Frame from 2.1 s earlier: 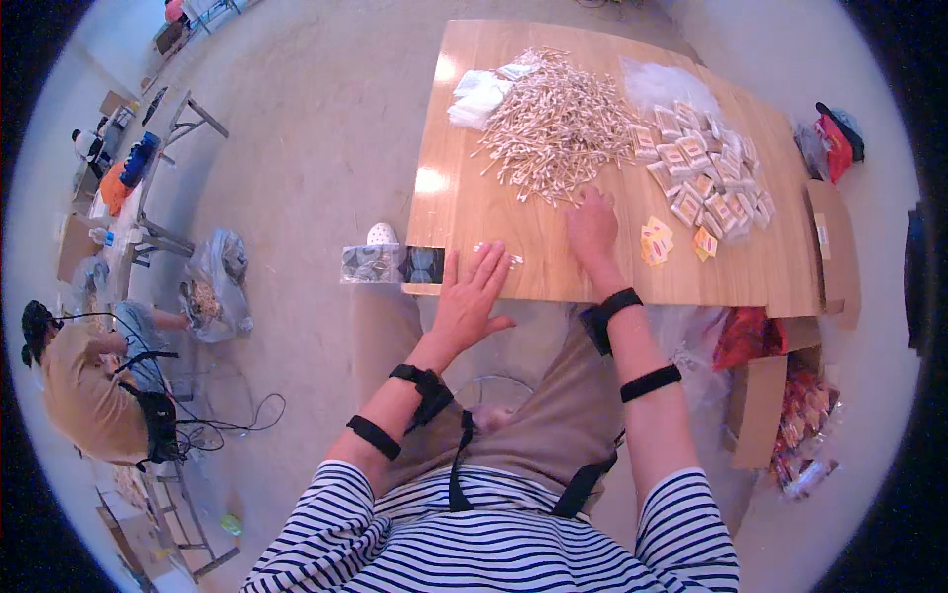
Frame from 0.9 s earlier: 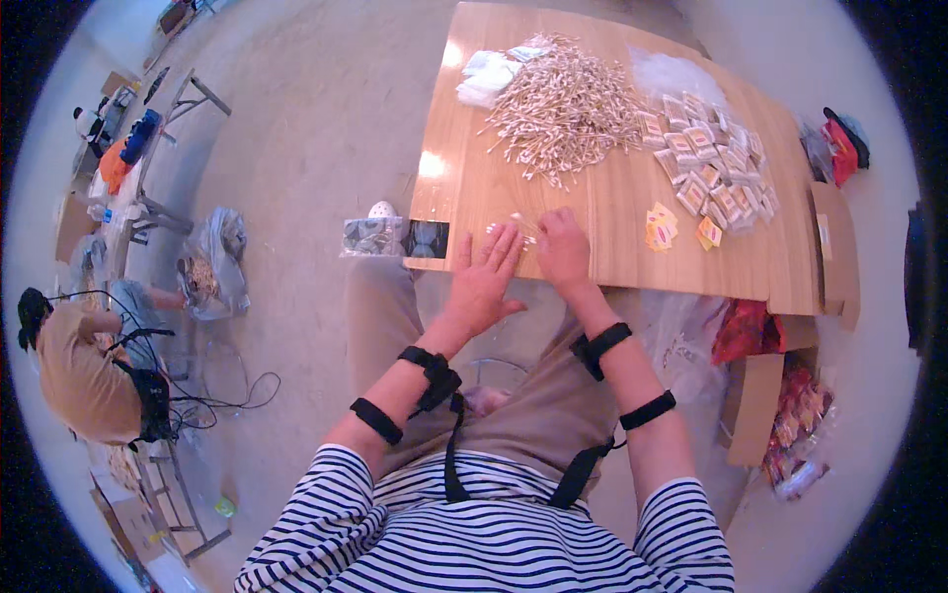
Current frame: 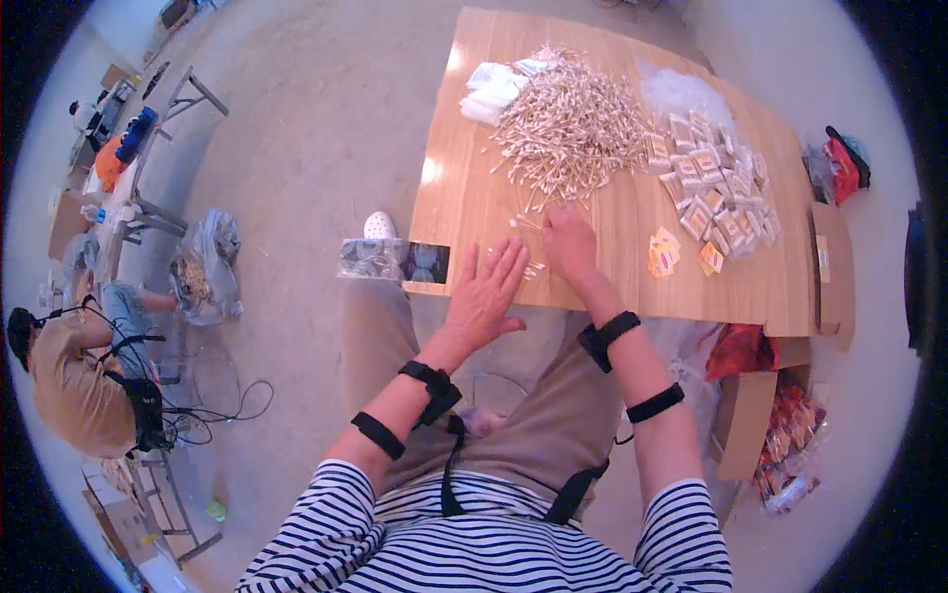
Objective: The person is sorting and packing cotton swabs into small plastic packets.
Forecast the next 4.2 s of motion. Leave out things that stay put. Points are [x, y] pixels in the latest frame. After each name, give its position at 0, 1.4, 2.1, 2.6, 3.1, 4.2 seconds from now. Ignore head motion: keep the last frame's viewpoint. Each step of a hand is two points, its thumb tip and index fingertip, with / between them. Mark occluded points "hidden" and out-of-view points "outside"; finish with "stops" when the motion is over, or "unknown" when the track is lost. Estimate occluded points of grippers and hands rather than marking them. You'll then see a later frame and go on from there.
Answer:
right hand: [548, 225]/[550, 224] [532, 251]/[538, 247] [541, 252]/[543, 246] [546, 261]/[547, 258] [546, 260]/[548, 258] [537, 286]/[553, 254]

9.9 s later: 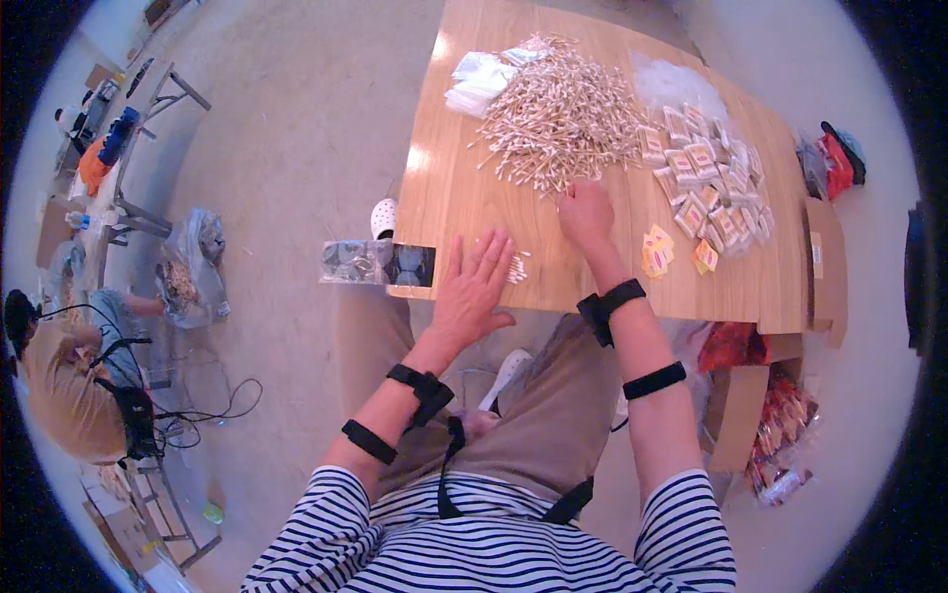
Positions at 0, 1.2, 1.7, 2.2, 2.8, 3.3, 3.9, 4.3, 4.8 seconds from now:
right hand: [566, 195]/[572, 200] [530, 225]/[537, 223] [564, 205]/[573, 205] [594, 222]/[598, 225] [585, 212]/[598, 210] [525, 291]/[545, 234] [519, 297]/[524, 239] [507, 291]/[516, 241] [505, 292]/[516, 238]

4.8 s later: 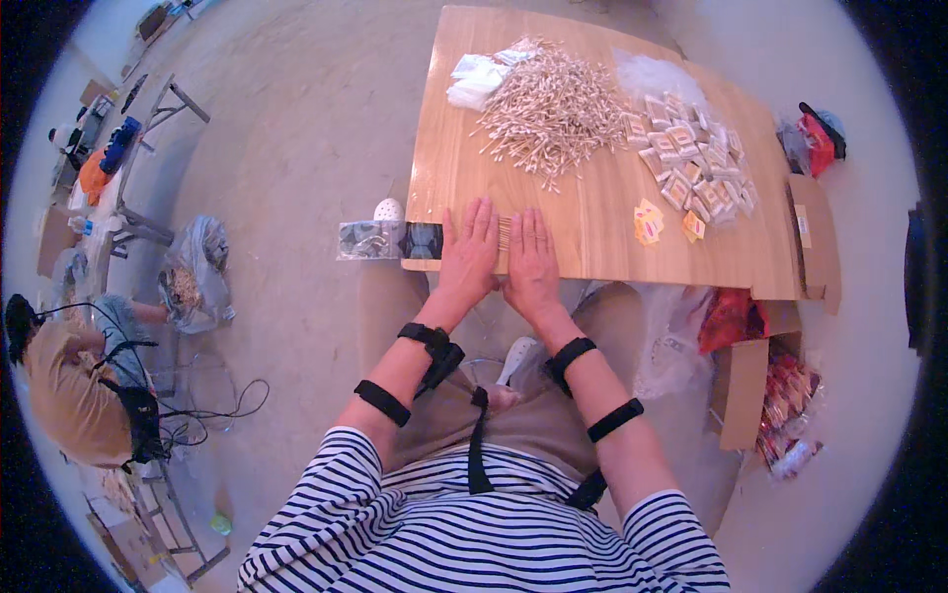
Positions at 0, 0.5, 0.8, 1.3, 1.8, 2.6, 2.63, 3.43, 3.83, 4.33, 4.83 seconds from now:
left hand: [494, 279]/[494, 212] [496, 276]/[494, 209] [496, 282]/[490, 217] [489, 291]/[492, 222] [492, 290]/[490, 221] [485, 294]/[465, 223] [484, 293]/[464, 222] [481, 301]/[474, 251] [483, 301]/[478, 254] [472, 291]/[472, 244] [477, 288]/[472, 239]
right hand: [510, 272]/[518, 218] [501, 270]/[520, 212] [504, 275]/[518, 215] [526, 281]/[542, 220] [510, 274]/[515, 216] [499, 266]/[498, 217] stops

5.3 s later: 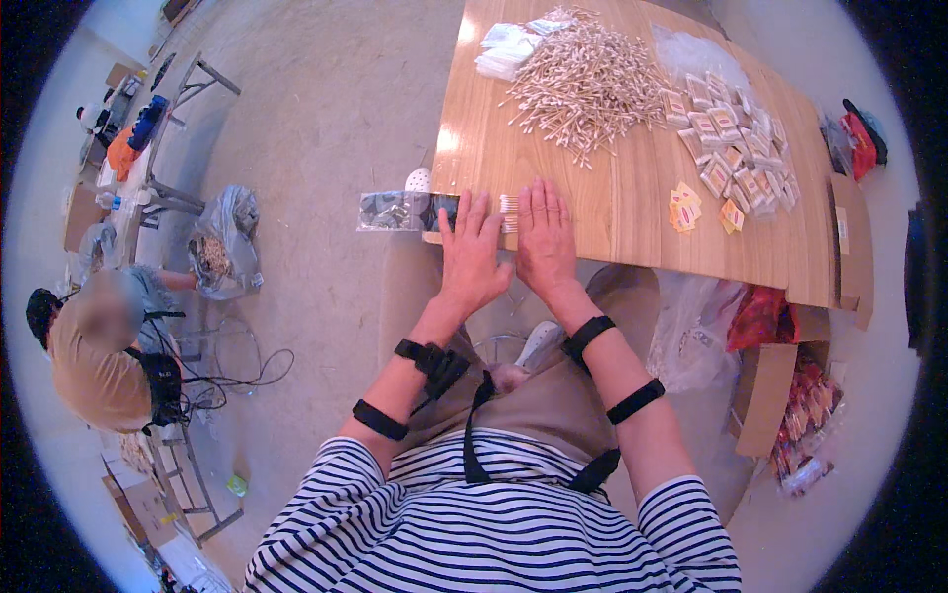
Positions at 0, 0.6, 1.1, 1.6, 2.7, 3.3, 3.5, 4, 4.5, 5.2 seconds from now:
left hand: [501, 262]/[498, 216] [499, 258]/[497, 211] [489, 245]/[496, 207] [486, 238]/[496, 205] [506, 263]/[498, 194] [505, 251]/[512, 191] [502, 252]/[512, 191] [499, 248]/[510, 194] [506, 243]/[514, 195] [501, 258]/[513, 200]

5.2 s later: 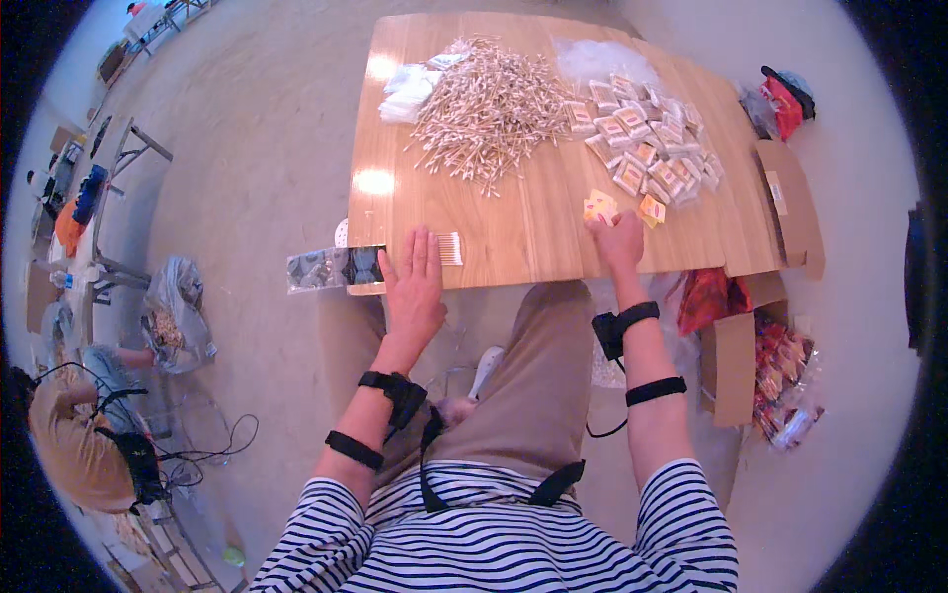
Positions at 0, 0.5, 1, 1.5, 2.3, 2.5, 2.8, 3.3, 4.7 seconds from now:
row of cotton swabs: [440, 249] [441, 250] [445, 248] [443, 248] [443, 248] [443, 248] [440, 249] [443, 248] [386, 264]
yellow label card: [606, 216] [612, 219] [587, 213] [481, 250] [447, 243] [449, 245] [443, 247] [442, 246] [385, 264]
small clear plastic packet: [315, 270] [315, 270] [315, 270] [315, 270] [315, 270] [315, 270] [315, 270] [315, 270] [351, 270]
left hand: [429, 298]/[431, 240] [430, 300]/[432, 239] [433, 295]/[434, 237] [453, 291]/[427, 247] [419, 277]/[408, 268] [418, 278]/[407, 269] [414, 285]/[402, 275] [374, 291]/[364, 282] [350, 267]/[345, 261]
right hand: [592, 225]/[616, 226] [612, 221]/[619, 232] [577, 215]/[582, 205] [486, 236]/[479, 238] [451, 237]/[455, 243] [460, 239]/[474, 241] [444, 289]/[454, 225] [439, 303]/[445, 227] [399, 315]/[383, 247]

